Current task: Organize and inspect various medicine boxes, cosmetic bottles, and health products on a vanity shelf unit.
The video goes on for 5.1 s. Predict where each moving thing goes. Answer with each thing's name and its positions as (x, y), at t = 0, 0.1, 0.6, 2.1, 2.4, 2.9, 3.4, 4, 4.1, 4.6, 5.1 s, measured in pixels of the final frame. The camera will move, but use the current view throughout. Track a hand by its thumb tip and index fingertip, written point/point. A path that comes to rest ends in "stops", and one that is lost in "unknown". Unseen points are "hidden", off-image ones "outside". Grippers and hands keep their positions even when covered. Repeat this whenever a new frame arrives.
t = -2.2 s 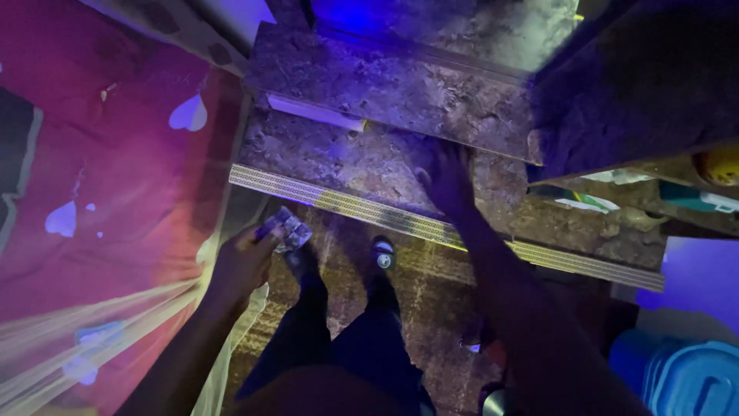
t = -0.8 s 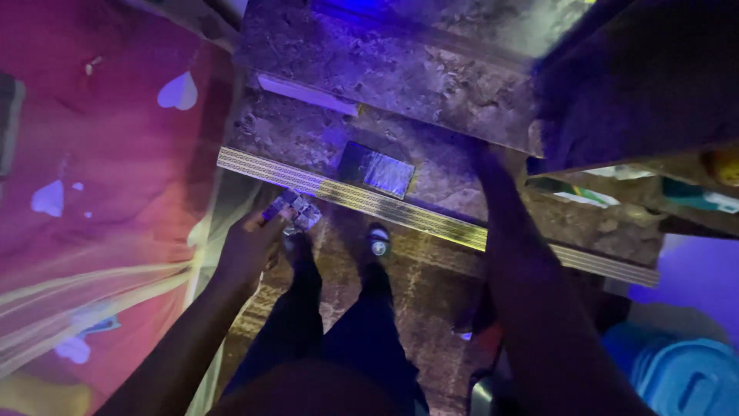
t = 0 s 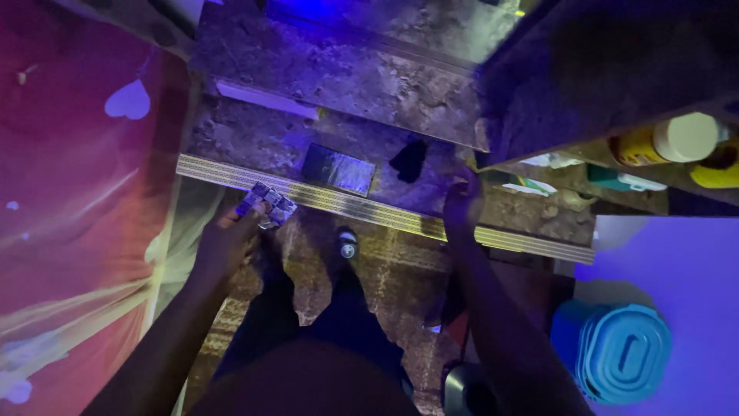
silver pill blister pack: (268, 206) (273, 210) (266, 231) (244, 252) (249, 242) (234, 243) (250, 242) (245, 242) (245, 239) (265, 236) (258, 247)
flat dark glossy box: (338, 170) (338, 170) (338, 170) (338, 170) (347, 176) (371, 142) (376, 153) (364, 137) (368, 135) (373, 140) (377, 137)
small black cloth item: (408, 159) (408, 159) (403, 197) (413, 211) stops
red plastic comb: hidden hidden hidden (420, 170) (440, 179) stops
left hand: (261, 209)/(265, 217) (265, 214)/(267, 223) (259, 235)/(261, 240) (237, 256)/(242, 262) (239, 250)/(239, 259) (223, 251)/(225, 260) (238, 249)/(241, 258) (233, 251)/(234, 260) (234, 249)/(234, 259) (254, 244)/(251, 256) (249, 253)/(252, 259)
right hand: (458, 184)/(463, 163) (449, 177)/(451, 158) (408, 186)/(412, 180) (409, 167)/(405, 150) (365, 204)/(371, 164) (386, 168)/(405, 145) (371, 194)/(377, 169) (367, 170)/(382, 145) (377, 170)/(397, 145) (368, 158)/(396, 136) (376, 158)/(395, 139)

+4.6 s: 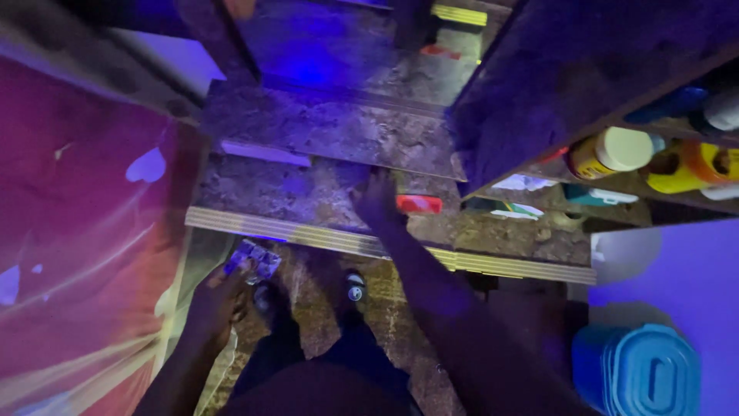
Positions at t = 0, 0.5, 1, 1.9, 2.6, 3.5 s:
silver pill blister pack: (254, 260) (248, 270) (275, 249) (274, 278) (264, 271) (277, 271)
left hand: (244, 267)/(242, 279) (239, 275)/(243, 282) (265, 252)/(269, 262) (264, 282)/(269, 285) (255, 278)/(256, 284) (268, 271)/(275, 274)
right hand: (350, 191)/(372, 169) (356, 190)/(372, 172) (419, 191)/(437, 171) (408, 204)/(404, 197) (392, 208)/(383, 191) (409, 217)/(430, 196)

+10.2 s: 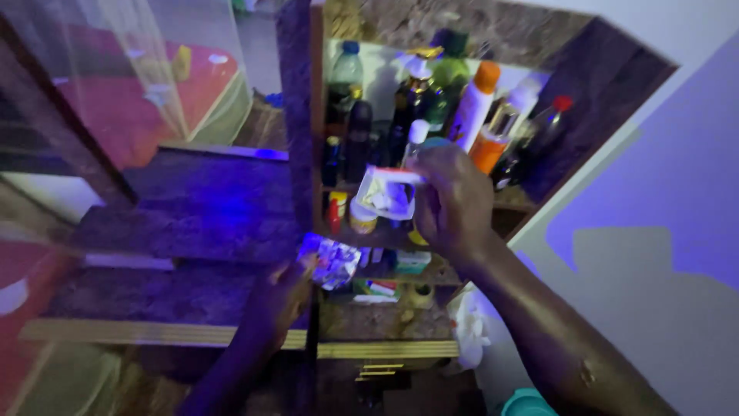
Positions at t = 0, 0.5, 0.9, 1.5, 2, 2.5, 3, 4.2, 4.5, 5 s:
silver pill blister pack: (329, 260) (254, 227) (246, 225) (227, 211) (223, 221) (221, 224) (225, 230) (249, 230) (248, 223) (247, 230)
red and white carton marked M: (387, 194) (319, 246) (282, 248) (272, 254) (269, 246) (272, 250) (270, 262) (284, 275) (258, 267) (296, 244)
crumpled white paper: hidden hidden hidden hidden (314, 229) (329, 238) (309, 262) hidden hidden hidden
left hand: (305, 260)/(308, 282) (239, 245)/(263, 236) (222, 234)/(246, 227) (206, 227)/(228, 224) (203, 233)/(222, 225) (201, 236)/(221, 228) (203, 244)/(224, 241) (229, 243)/(247, 236) (232, 247)/(254, 248) (231, 243)/(251, 246)
right hand: (421, 173)/(422, 160) (347, 223)/(348, 209) (314, 234)/(324, 217) (275, 304)/(277, 264) (359, 242)/(341, 225) (367, 246)/(358, 234) (326, 275)/(327, 260) (325, 333)/(305, 289) (350, 239)/(344, 226) (305, 272)/(314, 239)

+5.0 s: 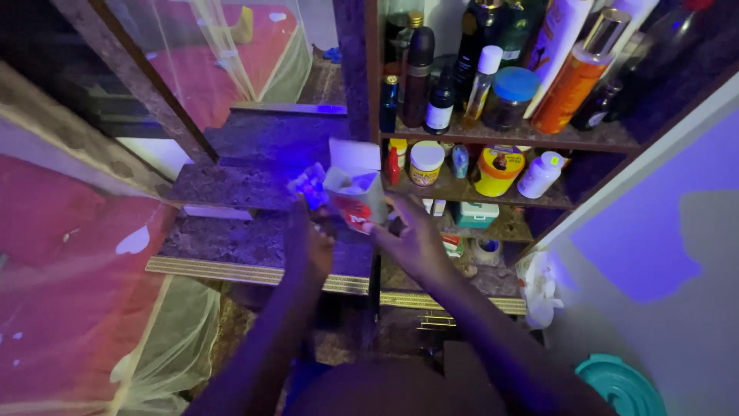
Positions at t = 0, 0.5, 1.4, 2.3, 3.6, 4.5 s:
silver pill blister pack: (308, 185) (314, 138) (352, 175) (308, 187) (379, 247) (439, 226)
red and white carton marked M: (356, 199) (350, 227) (357, 227) (383, 231) (306, 269) (280, 266)
left hand: (294, 198)/(313, 201) (289, 147)/(317, 157) (327, 185)/(336, 186) (297, 195)/(297, 188) (310, 288)/(305, 270) (286, 282)/(285, 269)
right hand: (365, 227)/(374, 195) (364, 256)/(371, 225) (369, 256)/(376, 226) (380, 258)/(390, 235) (391, 247)/(391, 241) (447, 234)/(448, 226)

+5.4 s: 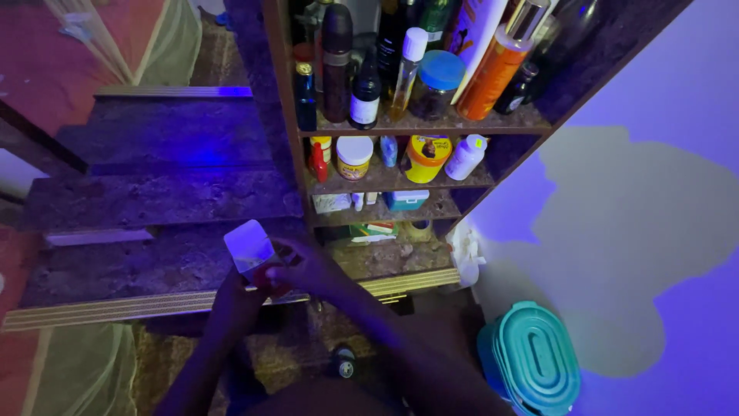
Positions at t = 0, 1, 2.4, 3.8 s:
red and white carton marked M: (256, 260) (249, 305) (301, 276) (221, 199)
left hand: (272, 285)/(259, 261) (240, 265)/(243, 249) (278, 251)/(278, 237) (242, 211)/(240, 200)
right hand: (276, 271)/(275, 235) (264, 261)/(253, 251) (307, 267)/(304, 234) (292, 227)/(301, 201)

